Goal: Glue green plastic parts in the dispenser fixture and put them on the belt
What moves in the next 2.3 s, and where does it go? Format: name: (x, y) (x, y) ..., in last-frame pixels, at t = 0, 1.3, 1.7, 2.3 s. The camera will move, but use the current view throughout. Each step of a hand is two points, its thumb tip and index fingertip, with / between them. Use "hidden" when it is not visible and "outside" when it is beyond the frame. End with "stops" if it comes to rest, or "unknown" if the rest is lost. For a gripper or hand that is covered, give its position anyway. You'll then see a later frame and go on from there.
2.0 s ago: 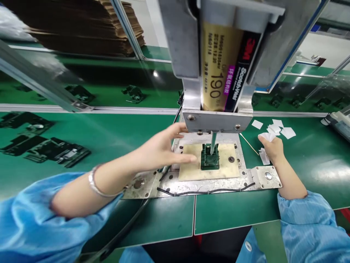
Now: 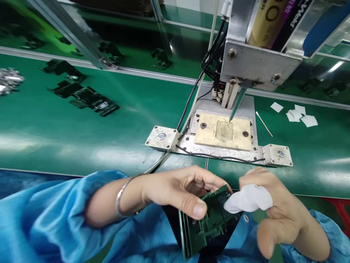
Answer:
white wiping cloth: (249, 199) (279, 144) (280, 140) (282, 133)
green plastic part: (208, 221) (190, 58) (191, 67) (191, 67)
green plastic part: (160, 58) (160, 58) (160, 58) (155, 78)
left hand: (205, 223)/(236, 208) (194, 63)/(184, 50) (165, 53)/(136, 34) (161, 79)/(144, 70)
right hand: outside/(245, 215) (281, 128)/(281, 137) (281, 131)/(282, 136) (278, 125)/(281, 138)

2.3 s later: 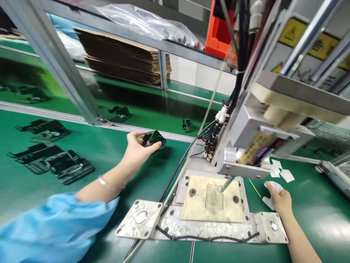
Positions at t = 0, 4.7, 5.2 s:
white wiping cloth: (272, 191) (265, 175) (267, 176)
green plastic part: (154, 140) hidden (221, 192)
right hand: (267, 182)/(273, 197) (255, 172)/(259, 179) (258, 174)/(260, 179)

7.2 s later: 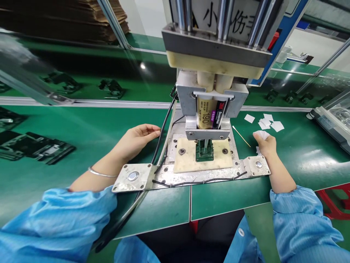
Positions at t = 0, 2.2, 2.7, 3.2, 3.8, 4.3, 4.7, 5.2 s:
white wiping cloth: (261, 136) hidden (260, 139) (255, 137) (255, 137) (258, 138) (262, 159) (258, 133)
green plastic part: (112, 88) (112, 88) (129, 104) (175, 165) (205, 148) (203, 151) stops
left hand: (163, 133)/(159, 130) (127, 86)/(93, 70) (138, 103)/(115, 99) (174, 164)/(179, 149) (206, 159)/(202, 139) (197, 163)/(192, 132) (139, 166)/(147, 163) (147, 117)/(146, 115)
right hand: (254, 134)/(259, 141) (252, 135)/(253, 138) (251, 137)/(253, 145) (248, 132)/(252, 139) (249, 136)/(254, 144) (251, 138)/(256, 146) (251, 159)/(255, 161) (251, 127)/(254, 135)

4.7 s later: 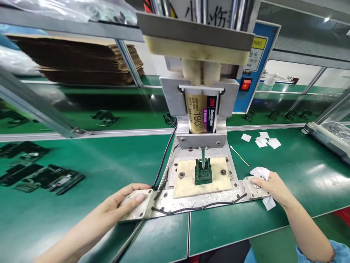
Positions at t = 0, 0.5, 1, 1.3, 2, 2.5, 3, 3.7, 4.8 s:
white wiping cloth: (262, 179) (256, 151) (251, 152) (256, 149) (267, 149) (271, 148) (261, 151) hidden (258, 149)
left hand: (142, 193)/(149, 189) (153, 144)/(152, 142) (164, 144)/(160, 144) (163, 146)/(160, 145) (165, 145)/(160, 145) (166, 147)/(161, 145) stops
right hand: (251, 179)/(257, 182) (248, 146)/(253, 153) (244, 148)/(247, 153) (250, 147)/(252, 153) (269, 146)/(273, 142) (268, 145)/(271, 142) (265, 145)/(265, 141) unknown

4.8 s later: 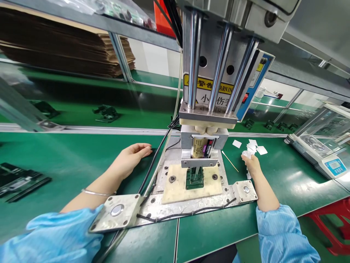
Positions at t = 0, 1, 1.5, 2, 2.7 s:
white wiping cloth: (248, 156) (249, 156) (249, 156) (247, 157) (218, 213)
green plastic part: (195, 178) (195, 178) (195, 178) (196, 177) (195, 223)
left hand: (156, 150)/(150, 147) (156, 148)/(151, 147) (159, 148)/(157, 140) (202, 185)/(199, 171) (203, 245)/(202, 217)
right hand: (242, 155)/(244, 159) (244, 155)/(245, 159) (243, 155)/(245, 159) (242, 156)/(244, 161) (203, 261)/(207, 232)

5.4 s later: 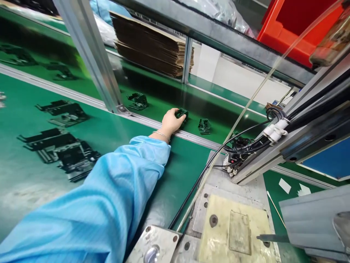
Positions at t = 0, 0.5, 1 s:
green plastic part: (181, 115) (188, 143) (171, 174)
left hand: (186, 117)/(179, 111) (190, 146)/(177, 134) (181, 175)/(170, 152)

